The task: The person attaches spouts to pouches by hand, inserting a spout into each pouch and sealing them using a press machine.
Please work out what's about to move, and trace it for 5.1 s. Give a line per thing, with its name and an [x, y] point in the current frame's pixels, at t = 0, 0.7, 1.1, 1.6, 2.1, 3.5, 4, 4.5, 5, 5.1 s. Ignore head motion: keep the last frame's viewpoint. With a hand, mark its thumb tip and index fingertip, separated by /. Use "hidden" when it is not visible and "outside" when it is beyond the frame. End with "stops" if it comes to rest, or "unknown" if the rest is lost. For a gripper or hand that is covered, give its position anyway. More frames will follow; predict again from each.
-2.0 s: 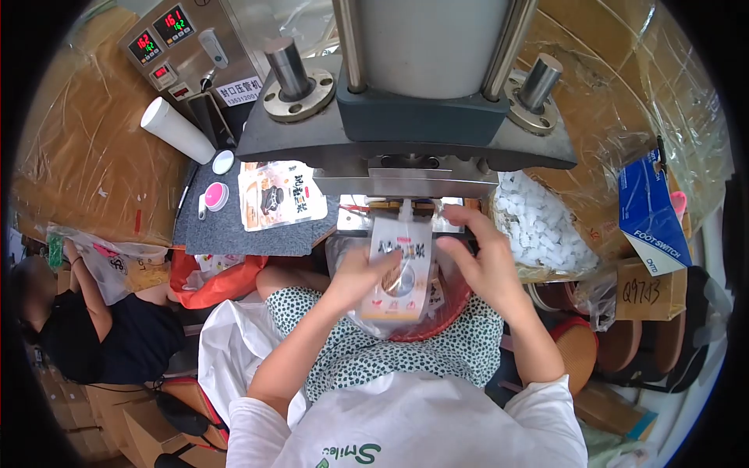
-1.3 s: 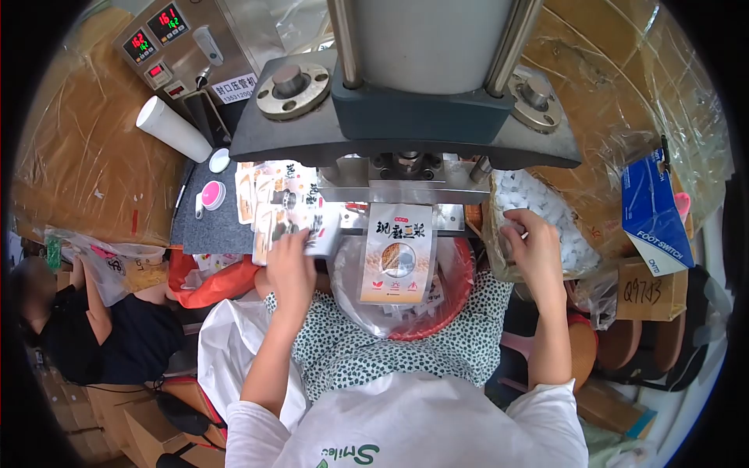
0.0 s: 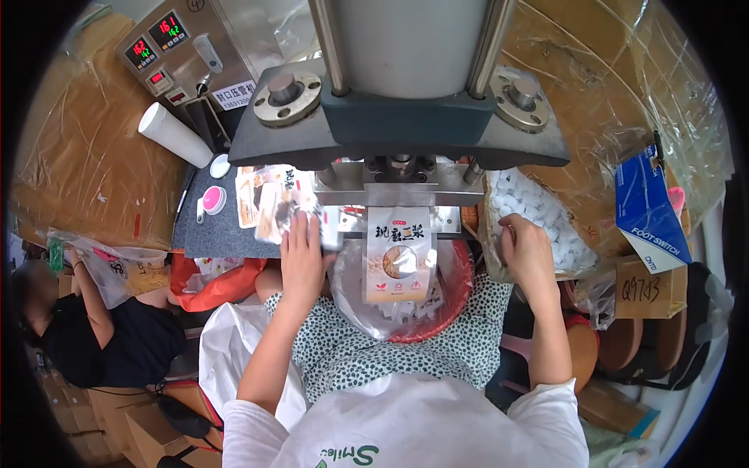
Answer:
printed pouch: [296, 219] [340, 276] [386, 273] [393, 279] [417, 260] [417, 260] hidden hidden hidden hidden
printed pouch: hidden [278, 195] [278, 195] [278, 195] [278, 195] [284, 229] [359, 283] [398, 257] stops
printed pouch: hidden hidden hidden hidden hidden hidden [285, 224] [285, 224] [292, 235] [289, 248]
white plastic spout: hidden [383, 269] [426, 254] [404, 219] hidden hidden hidden hidden hidden hidden
white plastic spout: hidden hidden hidden hidden hidden [504, 237] [391, 270] hidden hidden hidden
white plastic spout: hidden hidden hidden hidden hidden hidden hidden hidden [505, 225] [491, 233]
left hand: [328, 253]/[314, 218] [334, 287]/[344, 270] [368, 285]/[373, 273] [390, 262]/[393, 262] [336, 215]/[340, 225] [300, 260]/[299, 242] [348, 293]/[361, 277] [394, 241]/[399, 244] [319, 257]/[306, 232] [298, 267]/[297, 248]
right hand: [508, 232]/[507, 224] [393, 277]/[386, 258] [422, 263]/[421, 247] [426, 250]/[433, 218] [408, 459]/[377, 442] [506, 243]/[506, 232] [399, 276]/[392, 258] [465, 245]/[468, 223] [505, 231]/[509, 219] [490, 235]/[490, 225]

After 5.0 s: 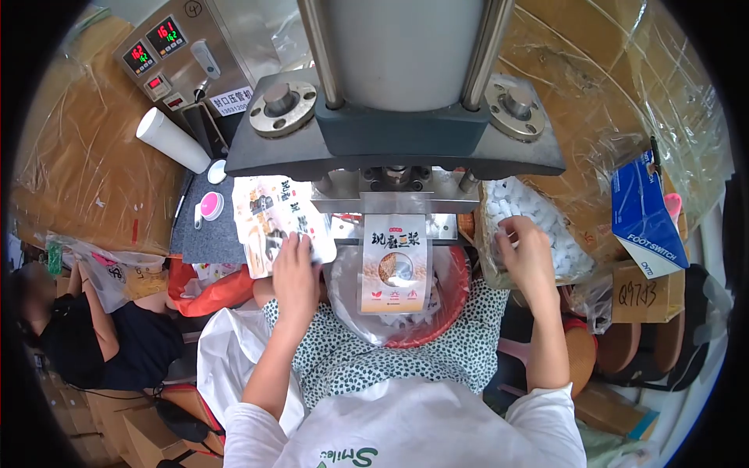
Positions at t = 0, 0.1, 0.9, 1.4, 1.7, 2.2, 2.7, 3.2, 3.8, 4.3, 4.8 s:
printed pouch: [289, 242] [286, 255] [392, 265] [392, 260] [392, 260] hidden hidden hidden hidden hidden hidden
printed pouch: hidden [281, 227] [281, 227] [287, 248] [316, 271] [389, 270] [391, 256] [391, 256] hidden hidden hidden
printed pouch: hidden hidden hidden [273, 206] [273, 206] [273, 206] [287, 221] [300, 259] [395, 285] [394, 260] [394, 260]
printed pouch: hidden hidden hidden hidden hidden hidden hidden [289, 216] [289, 216] [289, 216] [298, 239]
white plastic spout: [501, 232] [487, 240] hidden hidden hidden hidden hidden hidden hidden hidden hidden
white plastic spout: hidden hidden hidden [497, 231] [403, 258] [393, 213] [393, 215] [393, 216] hidden hidden hidden
white plastic spout: hidden hidden hidden hidden hidden hidden hidden [488, 226] [409, 248] hidden hidden
left hand: [316, 264]/[303, 239] [295, 273]/[294, 254] [389, 238]/[395, 242] [302, 269]/[297, 246] [316, 288]/[324, 267] [386, 244]/[393, 249] [330, 257]/[313, 224] [302, 275]/[305, 260] [383, 286]/[382, 285] [342, 236]/[326, 218] [298, 267]/[302, 241]
right hand: [501, 237]/[505, 226] [485, 242]/[486, 232] [467, 252]/[470, 232] [500, 242]/[503, 227] [399, 272]/[407, 252] [442, 255]/[446, 228] [497, 232]/[499, 217] [490, 231]/[492, 220] [412, 264]/[415, 233] [498, 235]/[492, 215] [500, 231]/[494, 220]

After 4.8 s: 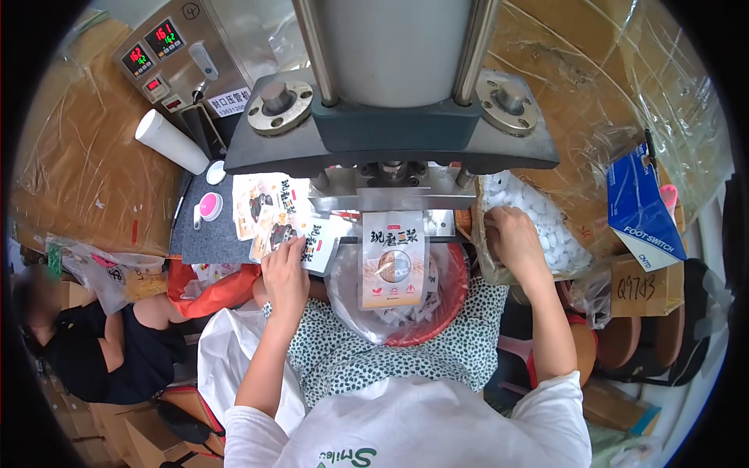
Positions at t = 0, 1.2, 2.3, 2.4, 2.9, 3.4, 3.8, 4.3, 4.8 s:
printed pouch: [296, 238] [400, 276] [387, 253] [387, 253] [387, 253] hidden hidden hidden hidden
printed pouch: hidden [272, 204] [284, 215] [285, 231] [347, 279] [390, 274] [393, 252] [393, 252] hidden
printed pouch: hidden hidden hidden hidden [272, 206] [272, 206] [272, 206] [318, 264] [376, 281]
white plastic spout: hidden [424, 237] hidden hidden [390, 215] hidden hidden hidden hidden
white plastic spout: hidden hidden hidden [499, 242] [408, 262] [398, 215] hidden hidden hidden
white plastic spout: hidden hidden hidden hidden hidden hidden [494, 234] [435, 246] [405, 263]
left hand: [297, 265]/[301, 240] [397, 280]/[387, 279] [318, 242]/[301, 214] [313, 259]/[306, 229] [339, 292]/[350, 267] [393, 247]/[396, 250] [318, 215]/[294, 194] [318, 284]/[327, 264] [365, 295]/[370, 280]
right hand: [497, 227]/[491, 216] [427, 245]/[426, 227] [495, 243]/[495, 232] [500, 249]/[499, 237] [413, 268]/[406, 250] [444, 248]/[443, 224] [496, 240]/[497, 228] [437, 258]/[436, 241] [407, 274]/[402, 258]

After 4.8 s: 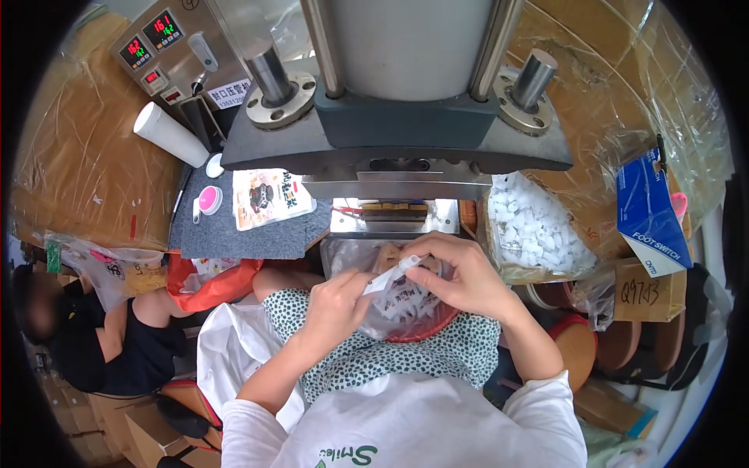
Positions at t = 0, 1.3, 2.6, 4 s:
printed pouch: [380, 282] [392, 257] hidden hidden
printed pouch: [273, 198] [273, 198] [303, 256] [393, 251]
printed pouch: hidden hidden [282, 224] [315, 261]
left hand: [368, 293]/[373, 279] [372, 232]/[372, 228] [304, 274]/[311, 254] [308, 278]/[316, 263]
right hand: [412, 274]/[407, 257] [504, 238]/[503, 221] [398, 262]/[395, 244] [445, 262]/[440, 244]

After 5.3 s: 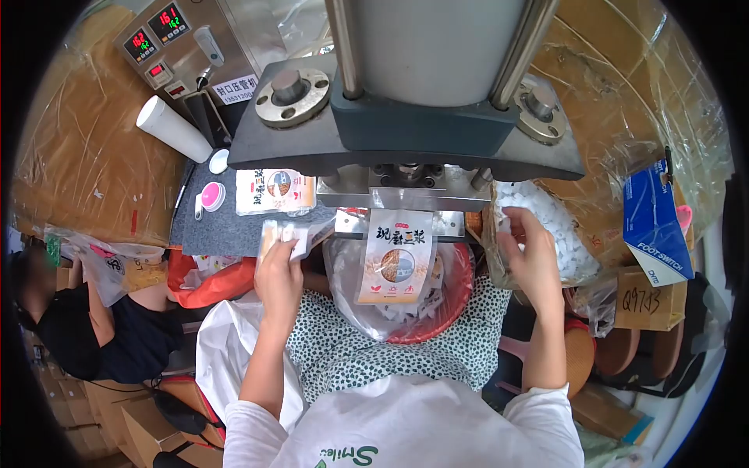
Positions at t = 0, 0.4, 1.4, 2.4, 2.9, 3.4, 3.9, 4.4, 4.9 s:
printed pouch: [295, 236] [359, 288] [395, 266] hidden hidden hidden hidden hidden hidden
stack of printed pouches: [276, 187] [276, 187] [274, 169] [223, 229] [268, 305] [320, 352] [329, 378] [319, 389] [350, 361]
white plastic spout: [504, 225] [397, 273] hidden hidden hidden hidden hidden hidden hidden
left hand: [292, 259]/[294, 245] [347, 296]/[357, 277] [256, 180]/[231, 164] [290, 265]/[264, 257] [249, 293]/[270, 281] [320, 349]/[326, 337] [328, 376]/[331, 352] [327, 367]/[336, 367] [357, 368]/[340, 353]
right hand: [501, 236]/[503, 219] [404, 276]/[397, 258] [449, 304]/[443, 296] [249, 234]/[255, 223] [284, 276]/[277, 273] [350, 330]/[337, 317] [359, 349]/[345, 340] [349, 360]/[345, 352] [345, 344]/[352, 343]

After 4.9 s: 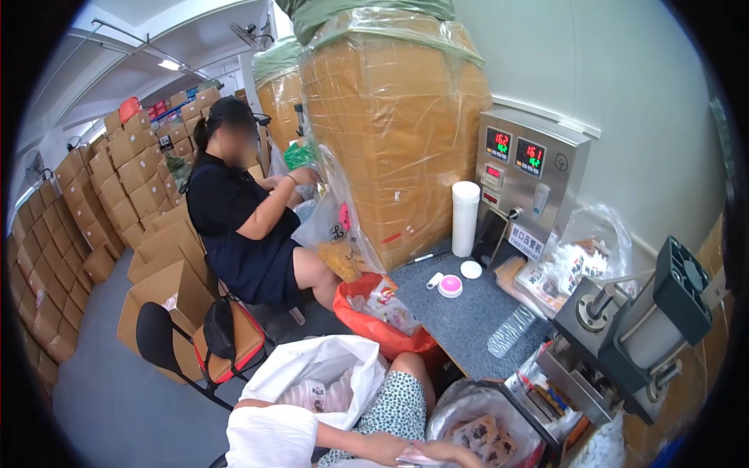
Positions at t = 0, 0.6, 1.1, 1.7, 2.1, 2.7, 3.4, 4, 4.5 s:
stack of printed pouches: [415, 457] [401, 450] [420, 457] [425, 442] [433, 407] [428, 386] [491, 330] [507, 327] [513, 306]
left hand: [407, 465]/[404, 448] [409, 466]/[404, 458] outside/[403, 451] [425, 446]/[430, 443] [411, 426]/[427, 384] [401, 379]/[397, 363] [474, 324]/[472, 301] [482, 323]/[479, 304] [493, 300]/[491, 281]
right hand: [415, 446]/[413, 450] [414, 442]/[419, 448] [434, 429]/[436, 441] [474, 398]/[467, 408] [488, 376]/[468, 390] [460, 394]/[465, 380] [509, 347]/[519, 336] [515, 344]/[532, 339] [518, 332]/[539, 325]

